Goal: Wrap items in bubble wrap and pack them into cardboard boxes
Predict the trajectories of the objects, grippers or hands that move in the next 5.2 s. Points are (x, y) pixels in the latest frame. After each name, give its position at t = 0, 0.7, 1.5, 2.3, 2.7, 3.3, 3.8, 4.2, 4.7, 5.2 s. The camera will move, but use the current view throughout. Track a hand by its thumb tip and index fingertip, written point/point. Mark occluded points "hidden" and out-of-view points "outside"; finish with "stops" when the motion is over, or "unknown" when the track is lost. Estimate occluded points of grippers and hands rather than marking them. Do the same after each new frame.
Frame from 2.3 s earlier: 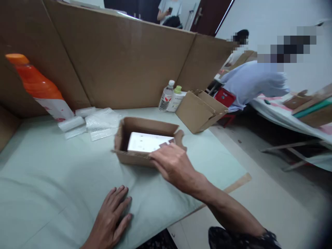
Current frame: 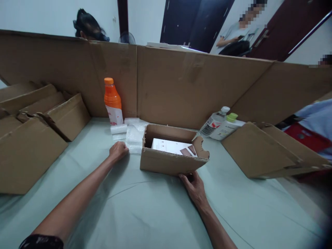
open cardboard box with white carton inside: (172, 151) (165, 154) stops
bubble wrap sheet: (134, 143) (109, 190) (102, 193) (105, 174) (107, 191) (112, 206) (111, 220) (107, 225) (106, 223) (122, 247)
left hand: (130, 143)/(126, 144) (97, 206)/(91, 211) (79, 238)/(92, 224) (93, 213)/(101, 205) (95, 215)/(99, 202) (100, 218)/(102, 203) (92, 243)/(94, 223) (93, 239)/(92, 216) (107, 230)/(116, 213) (122, 248)/(127, 227)
right hand: (181, 173)/(183, 169) (179, 173)/(182, 168) (120, 227)/(113, 203) (110, 204)/(107, 200) (111, 234)/(108, 217) (110, 238)/(107, 221) (117, 227)/(118, 213) (109, 232)/(114, 217) (115, 245)/(119, 241) (123, 247)/(127, 225)

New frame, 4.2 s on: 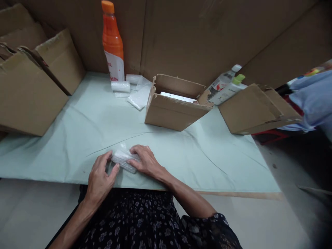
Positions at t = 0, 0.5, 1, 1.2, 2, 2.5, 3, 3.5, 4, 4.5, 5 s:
open cardboard box with white carton inside: (176, 104) (176, 104) (176, 104) (176, 104) (176, 104) (176, 104) (176, 104) (176, 104) (176, 104) (175, 106) (172, 120)
bubble wrap sheet: (124, 158) (126, 154) (139, 166) (141, 163) (169, 91) (163, 92) (161, 91) (158, 100) (161, 98) (156, 98) (156, 98)
left hand: (117, 163)/(112, 151) (131, 153)/(133, 148) (142, 163)/(142, 157) (143, 165)/(143, 159) (153, 122)/(149, 109) (151, 126)/(150, 112) (150, 125)/(149, 112) (150, 125)/(150, 113) (150, 125)/(150, 114) (154, 118)/(148, 102) (150, 141)/(141, 126)
right hand: (127, 161)/(130, 153) (136, 163)/(139, 162) (144, 162)/(144, 153) (149, 158)/(151, 153) (173, 88)/(177, 89) (162, 88)/(160, 83) (160, 87)/(161, 85) (159, 95)/(158, 96) (166, 89)/(165, 92) (197, 122)/(204, 112) (191, 132)/(193, 128)

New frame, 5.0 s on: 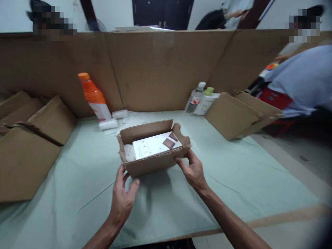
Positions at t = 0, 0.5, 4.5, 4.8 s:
open cardboard box with white carton inside: (154, 149) (63, 150) (65, 120) (65, 120)
open cardboard box with white carton inside: (240, 115) (240, 115) (221, 127) (178, 152)
left hand: (135, 178)/(125, 163) (83, 184)/(63, 173) (121, 206)/(124, 192) (131, 184)/(126, 169)
right hand: (175, 157)/(176, 150) (94, 147)/(95, 134) (229, 132)/(224, 131) (210, 162)/(208, 157)

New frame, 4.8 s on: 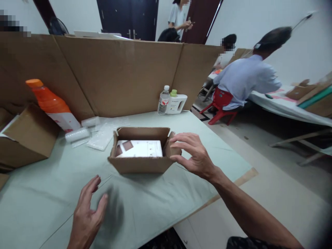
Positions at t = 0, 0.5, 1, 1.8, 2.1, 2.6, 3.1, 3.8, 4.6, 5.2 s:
open cardboard box with white carton inside: (144, 151) (138, 147) (134, 131) (129, 133) (109, 131) (95, 136) stops
bubble wrap sheet: (101, 137) (101, 137) (97, 136) (62, 169) (71, 186) (76, 219) (95, 212) (106, 195) (111, 194) (109, 196)
left hand: (105, 193)/(99, 179) (123, 171)/(118, 163) (104, 150)/(101, 144) (50, 187)/(52, 186) (62, 205)/(65, 197) (78, 214)/(85, 203) (102, 187)/(97, 175) (106, 197)/(104, 181) (105, 218)/(108, 200) (100, 208)/(94, 193)
right hand: (171, 154)/(170, 150) (166, 152)/(157, 154) (156, 142)/(152, 141) (149, 143)/(149, 138) (128, 140)/(132, 135) (110, 221)/(109, 219) outside (117, 219)/(114, 198) (124, 210)/(119, 204) (119, 203)/(115, 196)

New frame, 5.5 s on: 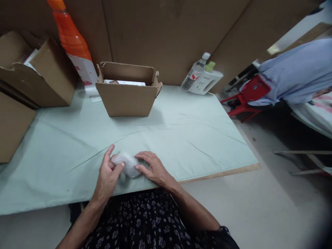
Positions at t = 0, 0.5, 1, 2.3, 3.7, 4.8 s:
open cardboard box with white carton inside: (128, 90) (128, 90) (128, 90) (128, 90) outside outside
bubble wrap sheet: (127, 165) (139, 160) (157, 76) hidden hidden hidden
left hand: (125, 160)/(113, 146) (136, 162)/(126, 145) (121, 131)/(117, 123) (105, 108)/(91, 91) (33, 144)/outside unknown
right hand: (134, 166)/(133, 157) (145, 151)/(142, 148) (169, 75)/(167, 73) (160, 102)/(164, 89) unknown

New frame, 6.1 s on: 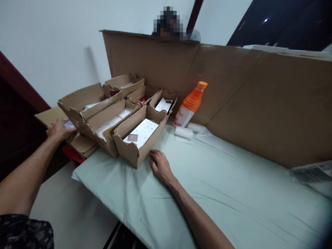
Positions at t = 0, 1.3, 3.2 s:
left hand: (84, 127)/(64, 120) (112, 195)/(121, 187) (168, 154)/(172, 154)
right hand: (151, 161)/(148, 155) (148, 162)/(147, 157) (151, 111)/(150, 114)

